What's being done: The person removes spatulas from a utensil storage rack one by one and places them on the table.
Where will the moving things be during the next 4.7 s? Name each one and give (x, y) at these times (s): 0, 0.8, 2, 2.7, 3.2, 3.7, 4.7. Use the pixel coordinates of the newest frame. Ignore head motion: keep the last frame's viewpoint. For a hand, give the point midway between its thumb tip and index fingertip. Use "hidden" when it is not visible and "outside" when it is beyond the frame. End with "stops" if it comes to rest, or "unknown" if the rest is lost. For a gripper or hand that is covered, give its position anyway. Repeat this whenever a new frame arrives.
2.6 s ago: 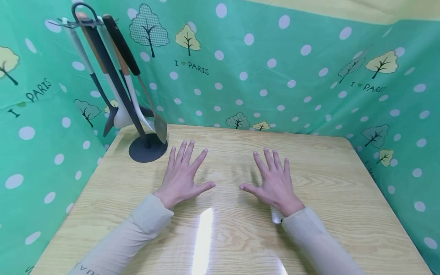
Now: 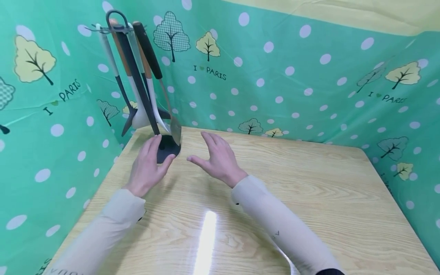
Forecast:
dark utensil rack with hanging utensils: (143, 93) (143, 93) (142, 90) (141, 90) (142, 91) (145, 92) (153, 97)
metal spatula with black handle: (162, 85) (162, 85) (162, 85) (162, 86) (163, 87) (165, 89) (175, 95)
white spatula with wooden handle: (151, 87) (151, 87) (151, 87) (152, 87) (153, 87) (156, 89) (164, 94)
left hand: (162, 146) (153, 133) (154, 129) (153, 129) (154, 129) (157, 131) (164, 137)
right hand: (192, 144) (178, 125) (164, 109) (163, 114) (164, 115) (166, 119) (174, 126)

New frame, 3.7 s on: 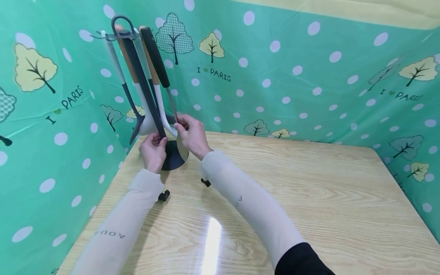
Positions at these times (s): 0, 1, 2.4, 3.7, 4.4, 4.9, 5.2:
dark utensil rack with hanging utensils: (148, 96) (157, 101) (171, 104) (180, 106) (189, 108) (195, 108) (196, 108)
metal spatula with black handle: (168, 92) (178, 99) (197, 106) (209, 109) (218, 112) (225, 113) (227, 113)
white spatula with wooden handle: (159, 92) (168, 97) (183, 101) (193, 104) (202, 105) (209, 106) (210, 106)
left hand: (161, 135) (168, 141) (181, 146) (190, 150) (196, 152) (201, 152) (202, 153)
right hand: (170, 123) (178, 130) (194, 136) (205, 140) (212, 143) (218, 145) (221, 145)

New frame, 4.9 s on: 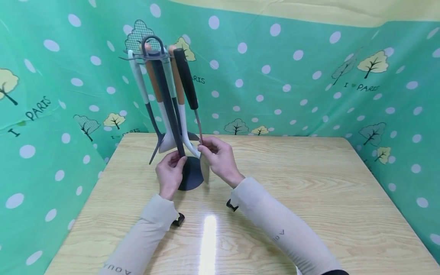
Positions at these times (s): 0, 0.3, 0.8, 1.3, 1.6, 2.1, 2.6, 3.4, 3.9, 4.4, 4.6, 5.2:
dark utensil rack with hanging utensils: (170, 111) (171, 111) (174, 111) (177, 111) (178, 111) (182, 112) (187, 112) (193, 112) stops
metal spatula with black handle: (196, 113) (198, 114) (201, 114) (203, 114) (205, 114) (209, 114) (213, 114) (219, 115) (219, 114) (223, 113) (225, 112) (248, 110)
white spatula with wooden handle: (182, 108) (183, 108) (186, 108) (188, 108) (190, 108) (193, 108) (198, 108) (205, 109) stops
left hand: (180, 154) (181, 155) (183, 155) (185, 154) (186, 154) (188, 155) (193, 155) (198, 155) stops
right hand: (195, 145) (197, 145) (200, 146) (201, 146) (203, 146) (206, 147) (209, 147) (216, 147) (215, 147) (218, 146) (220, 145) (241, 144)

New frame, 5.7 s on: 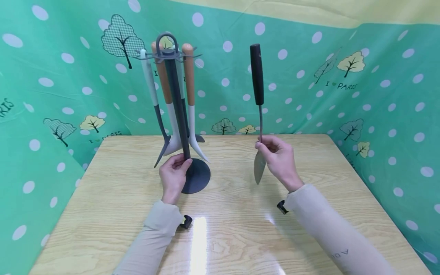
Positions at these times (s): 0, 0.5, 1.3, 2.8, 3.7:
metal spatula with black handle: (261, 109) (280, 119) (313, 139) (338, 164) (335, 173)
right hand: (255, 143) (277, 147) (315, 156) (341, 179) (340, 186)

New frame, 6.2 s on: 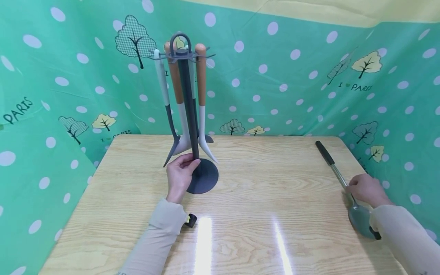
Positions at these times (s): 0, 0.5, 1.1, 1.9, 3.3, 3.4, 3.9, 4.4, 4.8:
right hand: (350, 190) (344, 183) (330, 174) (313, 169) (275, 162) (273, 162) (263, 161) (254, 160) (246, 157)

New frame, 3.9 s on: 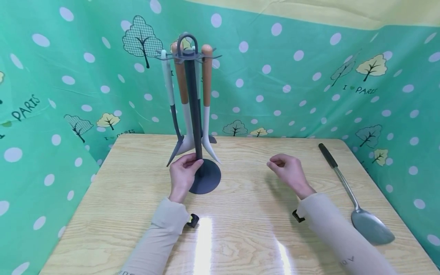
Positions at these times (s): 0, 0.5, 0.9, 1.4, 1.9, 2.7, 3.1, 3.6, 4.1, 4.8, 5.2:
right hand: (267, 163) (258, 161) (250, 158) (240, 154) (228, 150) (209, 139) (207, 132) (203, 128) (200, 128) (201, 130) (203, 132)

